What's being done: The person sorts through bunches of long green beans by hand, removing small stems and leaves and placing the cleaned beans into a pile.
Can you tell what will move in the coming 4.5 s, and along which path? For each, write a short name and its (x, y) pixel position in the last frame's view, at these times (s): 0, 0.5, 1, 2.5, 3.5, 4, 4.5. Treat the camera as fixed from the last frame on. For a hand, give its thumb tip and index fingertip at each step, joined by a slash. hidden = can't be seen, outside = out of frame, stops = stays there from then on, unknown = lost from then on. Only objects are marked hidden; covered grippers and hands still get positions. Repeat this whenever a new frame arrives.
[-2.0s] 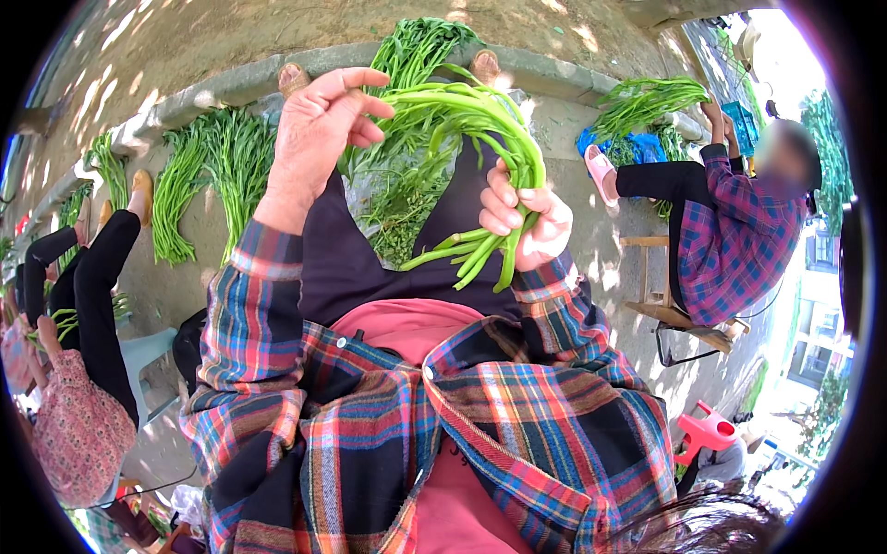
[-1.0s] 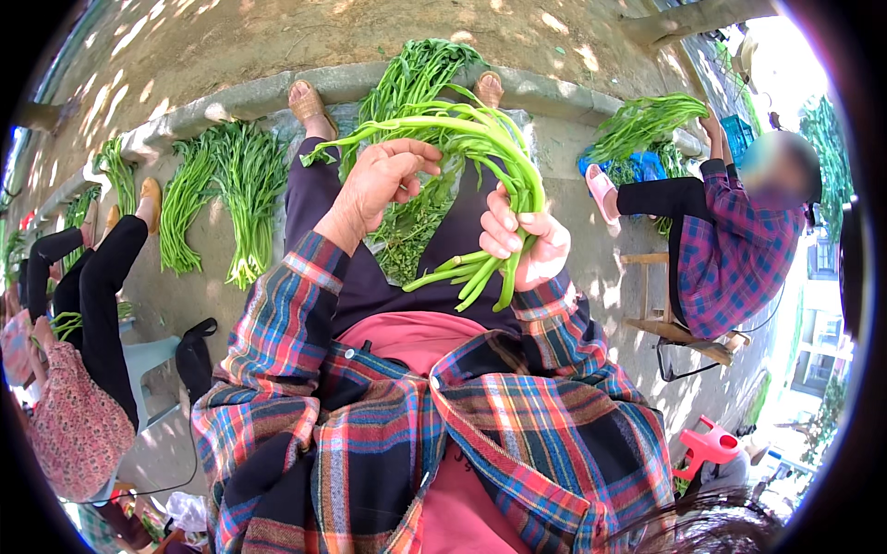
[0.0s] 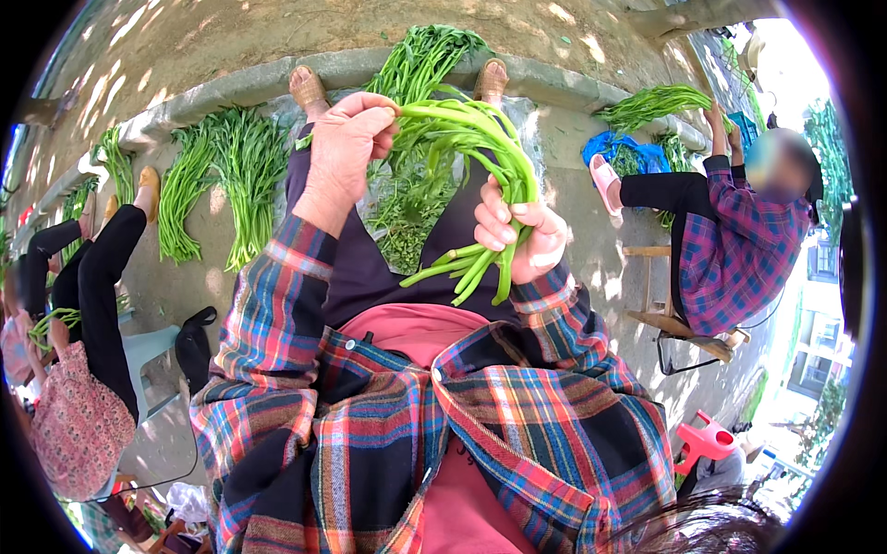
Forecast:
bunch of long green leafy stems: (496, 143) (454, 151) (405, 147) (397, 153) (373, 135) (390, 136) (355, 128)
left hand: (389, 114)/(395, 107) (352, 168)/(364, 188) (417, 166)/(430, 150) (416, 172)/(418, 154) (395, 155)/(386, 127) (411, 165)/(401, 133) (373, 143)/(370, 126)
right hand: (524, 210)/(492, 177) (474, 199)/(473, 174) (447, 238)/(433, 187) (482, 175)/(482, 167) (469, 182)/(466, 160) (453, 181)/(453, 177) (493, 174)/(489, 167)

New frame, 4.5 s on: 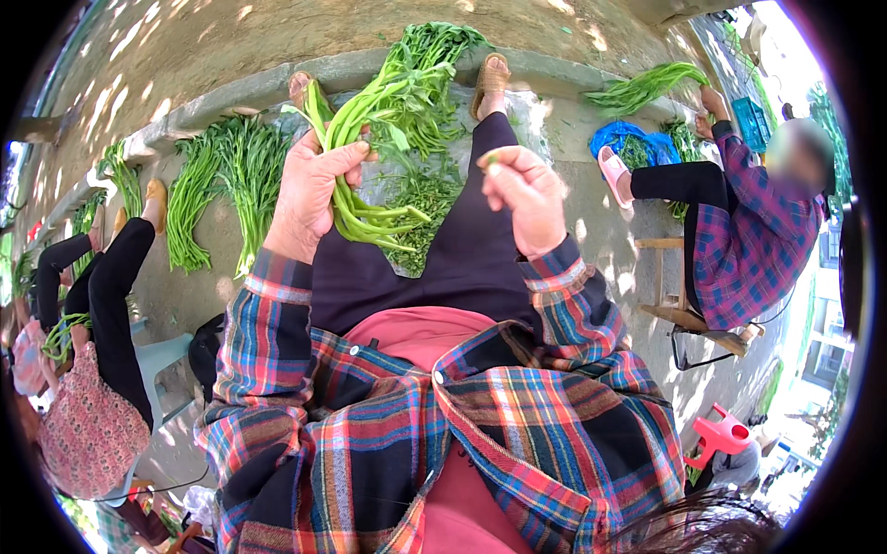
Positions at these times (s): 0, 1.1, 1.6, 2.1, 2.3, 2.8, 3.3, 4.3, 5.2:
bunch of long green leafy stems: (346, 132) (352, 124) (346, 122) (327, 125) (327, 127) (355, 121) (320, 115) (320, 130) (343, 129)
left hand: (365, 146)/(362, 129) (371, 140)/(362, 124) (365, 138)/(357, 120) (333, 127)/(341, 114) (338, 122)/(346, 110) (367, 122)/(373, 111) (334, 118)/(334, 106) (334, 139)/(326, 128) (366, 139)/(358, 126)
right hand: (491, 171)/(486, 164) (446, 190)/(445, 183) (464, 177)/(463, 176) (474, 166)/(469, 159) (454, 183)/(440, 162) (428, 181)/(417, 170) (439, 188)/(423, 190) (473, 167)/(457, 173) (423, 196)/(418, 182)

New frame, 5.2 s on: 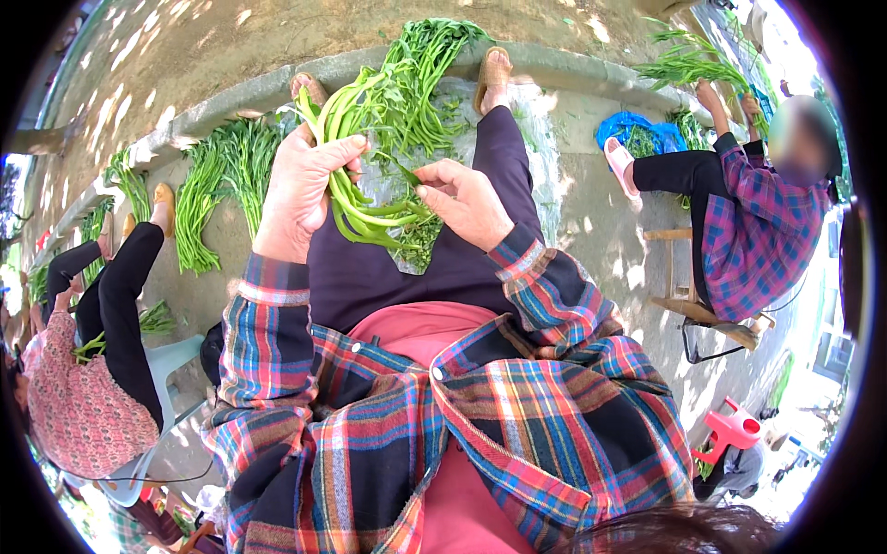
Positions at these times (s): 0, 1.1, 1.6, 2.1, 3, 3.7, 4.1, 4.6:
bunch of long green leafy stems: (338, 130) (308, 133) (343, 139) (347, 143) (333, 135) (360, 145) (356, 147) (344, 144)
left hand: (361, 138)/(353, 126) (322, 140)/(315, 131) (363, 152)/(353, 134) (369, 153)/(360, 137) (349, 146)/(341, 137) (378, 159)/(367, 144) (380, 159)/(366, 144) (369, 159)/(355, 142)
right hand: (422, 193)/(417, 178) (441, 187)/(438, 176) (423, 195)/(415, 174) (421, 195)/(419, 181) (447, 179)/(442, 174) (428, 192)/(423, 175) (426, 190)/(426, 180) (449, 162)/(443, 168)

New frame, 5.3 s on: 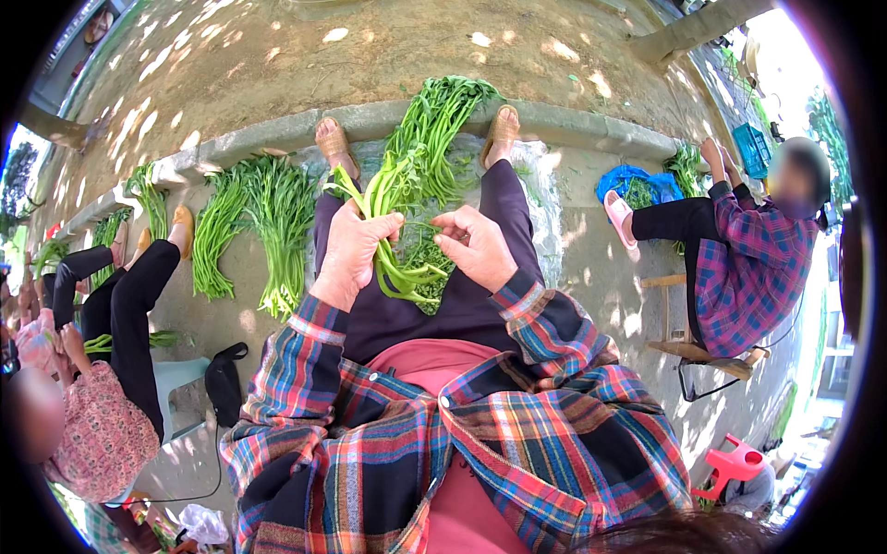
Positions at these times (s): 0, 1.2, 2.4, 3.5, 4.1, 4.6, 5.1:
bunch of long green leafy stems: (384, 202) (381, 205) (396, 214) (380, 215) (394, 226) (404, 227) (410, 212)
left hand: (400, 216)/(390, 202) (399, 220)/(390, 206) (413, 235)/(402, 214) (394, 223)/(387, 214) (410, 237)/(402, 221) (420, 246)/(411, 225) (429, 233)/(418, 210)
right hand: (439, 242)/(438, 227) (463, 225)/(457, 231) (435, 253)/(438, 246) (443, 251)/(444, 250) (430, 254)/(424, 247) (434, 257)/(431, 261) (429, 241)/(431, 242)

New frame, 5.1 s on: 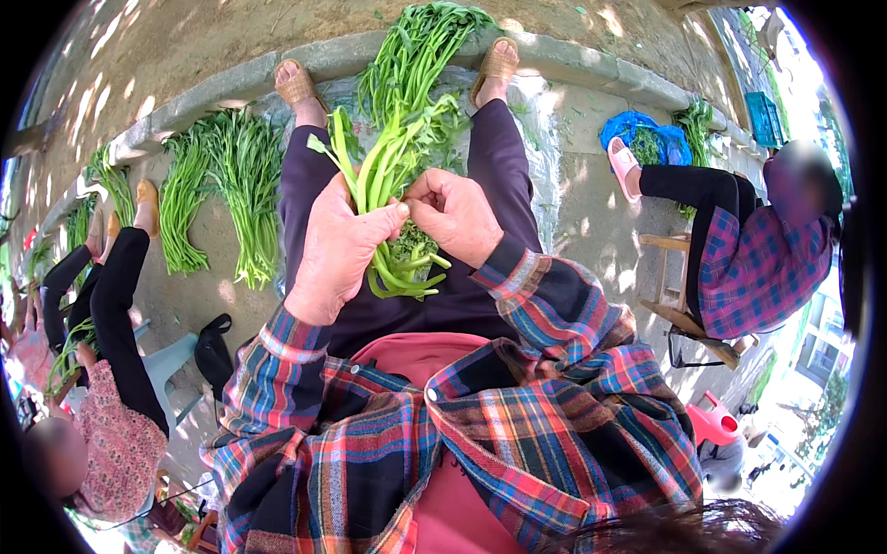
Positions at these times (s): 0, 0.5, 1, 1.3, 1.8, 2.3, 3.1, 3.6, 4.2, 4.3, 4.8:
left hand: (406, 209)/(392, 178) (405, 192)/(393, 163) (402, 188)/(394, 173) (408, 195)/(401, 177) (408, 211)/(394, 170) (398, 214)/(389, 179) (398, 203)/(380, 173) (408, 204)/(395, 177) (413, 210)/(401, 184) (409, 206)/(397, 179) (403, 197)/(390, 167)
right hand: (408, 209)/(411, 209) (421, 204)/(421, 199) (415, 219)/(408, 211) (411, 218)/(408, 214) (413, 222)/(415, 219) (410, 225)/(412, 222) (424, 213)/(418, 197) (420, 219)/(423, 212) (418, 228)/(423, 223) (417, 224)/(423, 220) (418, 195)/(424, 192)

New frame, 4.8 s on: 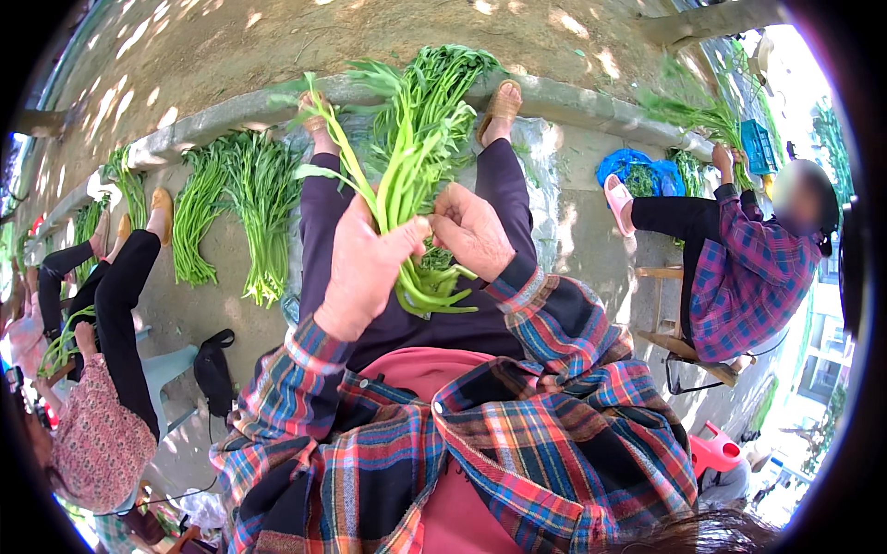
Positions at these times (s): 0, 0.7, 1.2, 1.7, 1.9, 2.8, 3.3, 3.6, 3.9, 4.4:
bunch of long green leafy stems: (405, 194) (366, 186) (368, 167) (389, 169) (409, 178) (440, 171) (446, 169) (450, 171) (459, 167) (451, 194)
left hand: (420, 219)/(409, 194) (379, 187)/(377, 175) (388, 163)/(384, 163) (415, 164)/(400, 153) (449, 180)/(429, 164) (418, 195)/(419, 175) (386, 193)/(384, 189) (353, 169)/(356, 167) (382, 190)/(387, 195) (412, 168)/(411, 158)
right hand: (431, 222)/(436, 220) (450, 239)/(442, 227) (416, 236)/(409, 197) (423, 227)/(429, 179) (435, 217)/(446, 175) (459, 207)/(448, 179) (463, 206)/(441, 178) (462, 207)/(438, 183) (471, 204)/(445, 181) (449, 223)/(434, 196)

